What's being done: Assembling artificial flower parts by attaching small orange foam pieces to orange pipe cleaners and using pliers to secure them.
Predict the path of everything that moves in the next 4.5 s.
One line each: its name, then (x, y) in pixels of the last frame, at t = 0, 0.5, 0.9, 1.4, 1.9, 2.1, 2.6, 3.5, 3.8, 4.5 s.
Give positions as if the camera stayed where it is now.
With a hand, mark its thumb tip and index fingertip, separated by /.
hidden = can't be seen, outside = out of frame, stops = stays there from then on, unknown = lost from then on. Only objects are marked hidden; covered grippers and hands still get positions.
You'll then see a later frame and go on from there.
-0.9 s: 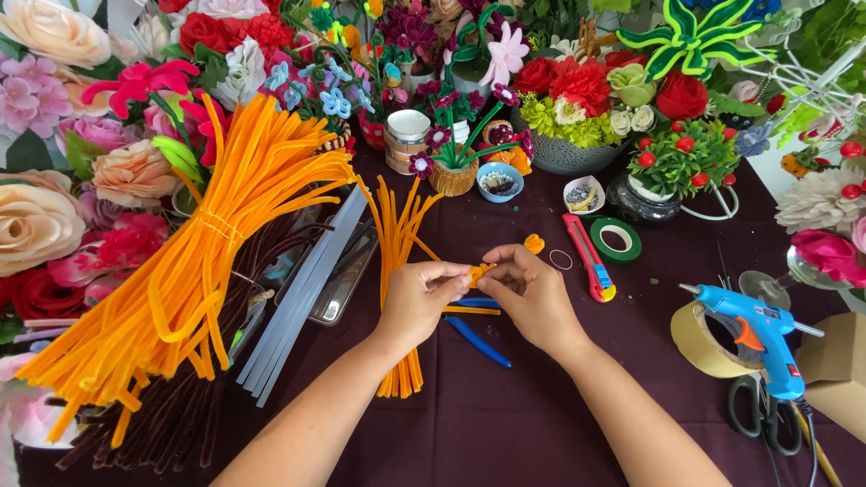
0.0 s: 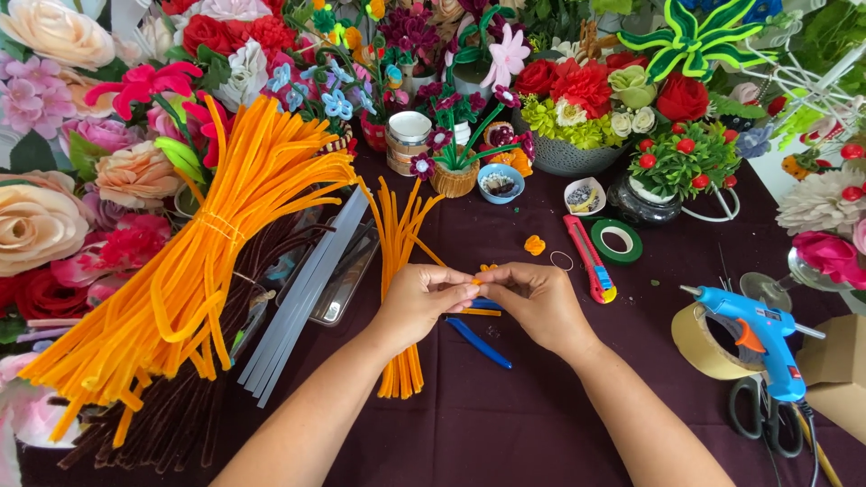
small orange pipe cleaner petal: (475, 280) (473, 275) (479, 270) (498, 225) stops
left hand: (474, 292)/(479, 278) (472, 281)/(477, 276) (458, 264)/(468, 257) (443, 252)/(447, 236) (423, 240)/(428, 221) (420, 240)/(425, 221) (439, 246)/(432, 232) (425, 238)/(425, 218) (424, 237)/(424, 218) (418, 234)/(421, 218)
right hand: (481, 287)/(476, 278) (481, 278)/(476, 263) (491, 273)/(490, 254) (568, 239)/(562, 229) (472, 280)/(466, 272) (452, 275)/(448, 263) (459, 279)/(449, 265) (452, 285)/(448, 293) (454, 287)/(450, 295) (456, 291)/(453, 298)

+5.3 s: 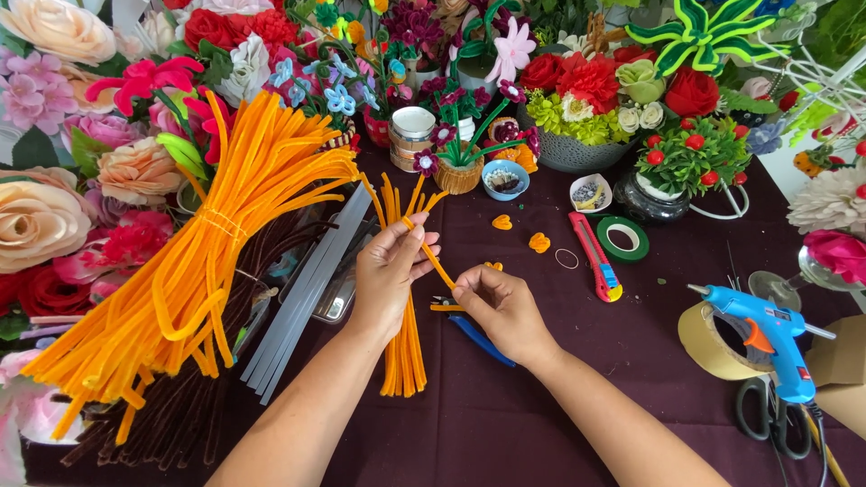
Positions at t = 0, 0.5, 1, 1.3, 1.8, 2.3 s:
short orange pipe cleaner piece: (430, 253) (427, 253) (426, 253) (426, 253) (432, 254) (430, 273)
right hand: (457, 291)/(452, 295) (461, 283)/(450, 286) (453, 289)/(442, 292) (451, 290)/(445, 294) (456, 291)/(450, 298) (513, 244)/(507, 243)

